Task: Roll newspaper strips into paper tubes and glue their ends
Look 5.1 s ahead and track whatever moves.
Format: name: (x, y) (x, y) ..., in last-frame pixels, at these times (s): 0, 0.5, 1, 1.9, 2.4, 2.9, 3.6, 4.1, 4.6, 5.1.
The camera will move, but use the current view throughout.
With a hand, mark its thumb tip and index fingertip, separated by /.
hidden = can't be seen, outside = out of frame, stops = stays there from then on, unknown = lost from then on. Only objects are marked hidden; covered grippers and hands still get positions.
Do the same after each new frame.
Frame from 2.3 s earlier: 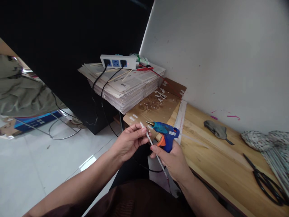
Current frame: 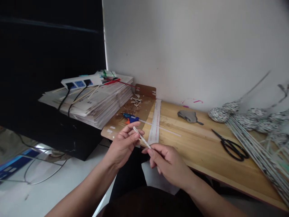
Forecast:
rolled paper tube: (153, 151) (200, 178) (211, 187) (197, 173) (198, 182) (200, 188) (211, 170) (215, 169) (212, 175) (207, 178)
left hand: (139, 134)/(138, 125) (159, 139)/(157, 139) (167, 142)/(166, 143) (179, 146)/(179, 147) (181, 151)/(179, 147) (179, 146)/(175, 147) (187, 138)/(183, 136) (189, 140)/(185, 138) (200, 157)/(198, 153) (206, 172)/(206, 167)
right hand: (149, 149)/(145, 157) (169, 157)/(167, 163) (181, 165)/(180, 172) (188, 164)/(183, 171) (187, 166)/(177, 174) (188, 168)/(177, 175) (228, 187)/(226, 203) (230, 186)/(228, 199) (218, 187)/(209, 187) (207, 186)/(199, 180)

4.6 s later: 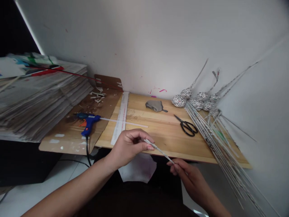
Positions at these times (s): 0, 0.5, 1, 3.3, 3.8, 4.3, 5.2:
rolled paper tube: (168, 158) (164, 163) (162, 165) (221, 128) hidden hidden hidden
left hand: (154, 147)/(153, 143) (156, 161)/(157, 156) (157, 169)/(159, 162) unknown
right hand: (175, 165)/(169, 167) (168, 167)/(162, 164) (163, 165)/(159, 166) (211, 116)/(213, 120) (195, 109)/(201, 113) (94, 209)/(88, 162) (126, 135)/(125, 137)

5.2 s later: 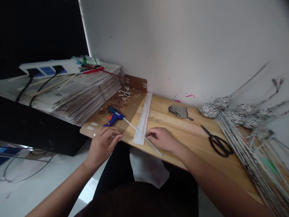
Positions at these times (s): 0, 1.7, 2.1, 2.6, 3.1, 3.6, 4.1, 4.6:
newspaper strip with green print: (144, 118) (144, 118) (144, 118) (144, 118) (144, 118) (144, 116) (146, 113) (149, 112)
right hand: (148, 137)/(146, 139) (147, 132)/(146, 132) (147, 132)/(146, 132) (147, 132)/(146, 132) (138, 150)/(138, 137) (142, 141)/(141, 142) (146, 131)/(146, 132) (155, 117)/(151, 127)

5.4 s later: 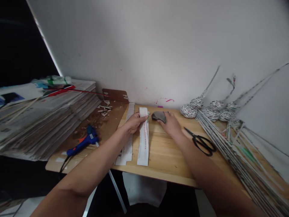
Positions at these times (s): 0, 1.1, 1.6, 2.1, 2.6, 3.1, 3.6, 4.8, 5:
newspaper strip with green print: (144, 137) (155, 146) (148, 148) (148, 149) (151, 154) (154, 155) (156, 155) (153, 151) (153, 151)
left hand: (150, 117)/(148, 115) (159, 124)/(157, 119) (144, 116)/(140, 116) (131, 117)/(128, 115) (131, 118)/(129, 113) (127, 114)/(124, 119) (145, 149)/(141, 144) outside outside
right hand: (158, 119)/(161, 113) (156, 121)/(156, 123) (155, 119)/(155, 121) (151, 132)/(150, 131) (152, 136)/(148, 135) (152, 137)/(147, 134) (151, 140)/(146, 137) (154, 125)/(150, 122) (153, 126)/(150, 123)

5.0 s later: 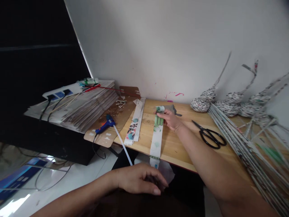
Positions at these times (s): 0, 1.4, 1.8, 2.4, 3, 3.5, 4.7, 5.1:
blue hot glue gun: (107, 123) (101, 122) stops
newspaper strip with green print: (157, 137) (157, 140) (159, 136) (160, 135) (161, 135) (162, 135) (153, 134) (153, 135)
left hand: (161, 194)/(170, 187) (125, 121)/(123, 125) (167, 111)/(166, 108) (145, 96)/(139, 94) (140, 97)/(140, 94) (161, 105)/(159, 113) (160, 111)/(163, 112) (161, 112)/(165, 113)
right hand: (156, 114)/(154, 113) (159, 117)/(157, 115) (164, 123)/(161, 123) (160, 122)/(157, 122) (161, 117)/(159, 116) (158, 115)/(157, 115) (160, 115)/(160, 125) (165, 111)/(163, 111)

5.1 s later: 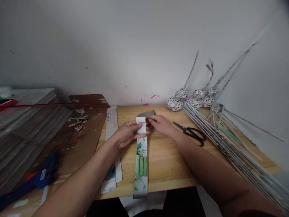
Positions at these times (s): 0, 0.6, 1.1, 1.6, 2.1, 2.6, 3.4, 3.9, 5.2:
right hand: (146, 120)/(144, 121) (150, 113)/(150, 112) (146, 121)/(142, 124) (144, 124)/(140, 124) (144, 122)/(141, 124) (144, 122)/(143, 123) (145, 119)/(146, 124) (144, 122)/(141, 124) (144, 121)/(143, 123)

